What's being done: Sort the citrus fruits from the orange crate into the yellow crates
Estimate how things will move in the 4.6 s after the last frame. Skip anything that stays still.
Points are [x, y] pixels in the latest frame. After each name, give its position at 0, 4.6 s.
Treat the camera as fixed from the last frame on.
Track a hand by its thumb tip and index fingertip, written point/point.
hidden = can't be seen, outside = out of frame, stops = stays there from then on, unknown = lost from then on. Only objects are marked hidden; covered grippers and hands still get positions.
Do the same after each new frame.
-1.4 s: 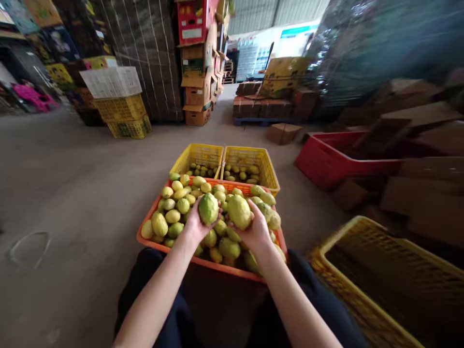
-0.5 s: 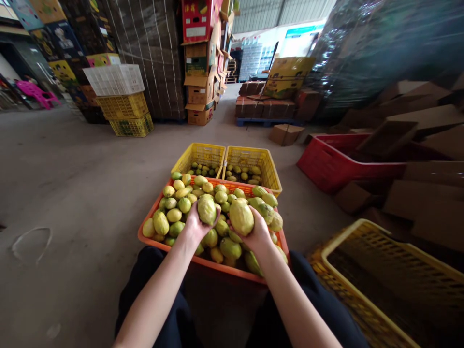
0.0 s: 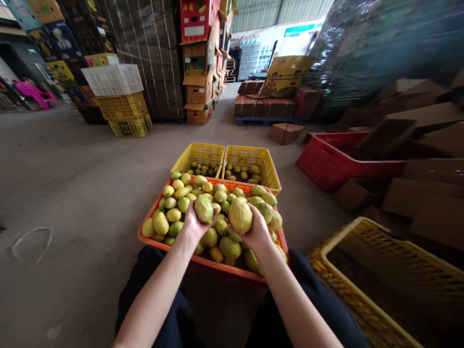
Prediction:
smooth yellow citrus fruit: [241, 216] [321, 199]
left hand: [197, 199]/[203, 196] [218, 225]/[216, 219]
right hand: [242, 203]/[238, 204] [344, 188]/[306, 183]

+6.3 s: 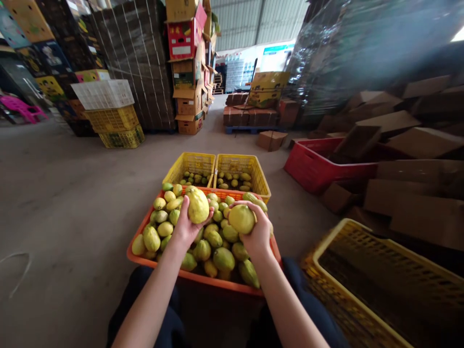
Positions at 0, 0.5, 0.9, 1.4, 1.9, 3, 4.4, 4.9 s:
smooth yellow citrus fruit: [241, 218] [228, 222] [213, 219] [216, 220] [217, 211] [207, 207] [198, 223] [198, 217]
large bumpy yellow citrus fruit: [198, 206] [207, 218] [194, 216] [194, 216] [193, 216] [195, 241] [221, 227] [222, 225]
left hand: [187, 192]/[201, 194] [197, 202]/[205, 206] [184, 205]/[190, 205] [183, 202]/[187, 204] [186, 205]/[193, 201] [201, 206]/[203, 202] [187, 205]/[201, 213] [191, 205]/[196, 202]
right hand: [246, 202]/[238, 205] [233, 206]/[222, 210] [214, 212]/[213, 207] [220, 203]/[219, 235] [217, 202]/[213, 211] [185, 253]/[185, 221] [233, 213]/[217, 218] unknown

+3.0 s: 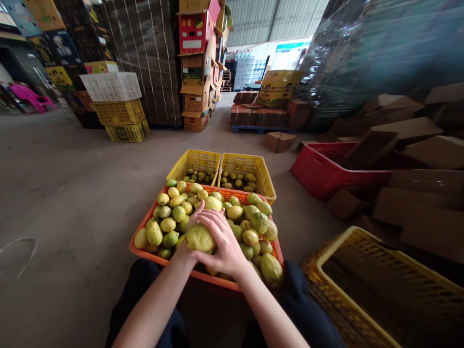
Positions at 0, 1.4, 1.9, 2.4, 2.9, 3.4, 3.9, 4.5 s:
smooth yellow citrus fruit: [212, 205] [204, 221] [202, 214] [201, 215] [199, 215] [201, 215] [200, 212] [198, 213]
large bumpy yellow citrus fruit: [200, 239] [228, 227] [228, 224] [228, 222] [235, 218] [235, 219] [232, 220] [235, 225]
left hand: [206, 204]/[208, 200] [193, 202]/[207, 211] [195, 203]/[202, 200] unknown
right hand: [190, 250]/[190, 218] [241, 213]/[223, 218] unknown

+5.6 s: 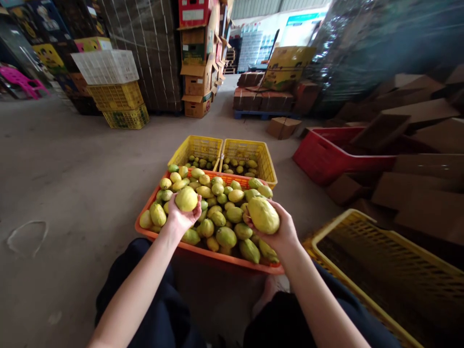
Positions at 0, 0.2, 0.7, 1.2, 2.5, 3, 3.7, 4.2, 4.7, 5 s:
smooth yellow citrus fruit: [186, 200] [196, 198] [213, 198] [206, 198] [208, 198] [201, 198] [199, 201] [197, 201] [197, 200] [200, 205]
large bumpy yellow citrus fruit: [256, 213] [260, 214] [243, 206] [243, 209] [247, 213] [249, 213] [250, 212] [245, 212] stops
left hand: [179, 192]/[195, 191] [189, 190]/[203, 190] [206, 192]/[220, 194] [201, 186]/[211, 189] [202, 187]/[208, 190] [196, 192]/[198, 185] [191, 190]/[196, 188] [188, 193]/[194, 188] [190, 195]/[192, 187] [191, 194]/[197, 188]

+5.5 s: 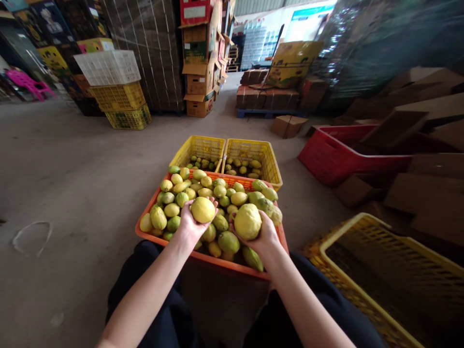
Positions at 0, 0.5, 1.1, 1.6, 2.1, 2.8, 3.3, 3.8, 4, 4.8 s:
smooth yellow citrus fruit: [203, 210] [212, 215] [214, 218] [212, 211] [211, 255] hidden hidden hidden hidden hidden
large bumpy yellow citrus fruit: [248, 221] [241, 223] [238, 223] [236, 221] [246, 219] [260, 216] [227, 248] [241, 154] hidden hidden
left hand: [195, 200]/[203, 193] [199, 198]/[211, 196] [205, 200]/[216, 198] [205, 200]/[210, 198] [219, 240]/[221, 243] [206, 208]/[207, 217] [196, 220]/[190, 217] [187, 219]/[184, 214] [187, 220]/[184, 216] [179, 216]/[177, 215]
right hand: [252, 208]/[246, 207] [246, 206]/[245, 210] [244, 208]/[241, 213] [237, 206]/[236, 209] unknown

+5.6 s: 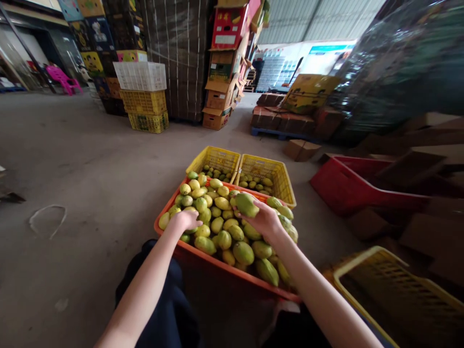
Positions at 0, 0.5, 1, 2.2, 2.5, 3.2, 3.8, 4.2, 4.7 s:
dark green citrus fruit: [246, 205] [275, 237] [276, 240] [278, 237] [277, 233] [266, 230] [260, 235] [273, 222] hidden
oval yellow-green citrus fruit: hidden hidden hidden [234, 216] [250, 227] [244, 222] [241, 227] [244, 221] [246, 233]
left hand: [202, 223]/[199, 221] [206, 247]/[204, 243] [219, 257]/[217, 249] [230, 196]/[238, 205] [244, 204]/[247, 213] [236, 205]/[243, 204] [235, 213]/[238, 217] [241, 204]/[249, 207] [243, 208]/[254, 208]
right hand: [247, 201]/[244, 194] [271, 219]/[267, 219] [275, 221]/[271, 223] [281, 219]/[272, 219] [280, 223]/[278, 224] [270, 218]/[266, 219] [264, 222]/[263, 226] [274, 215]/[272, 207] [235, 234]/[247, 215]

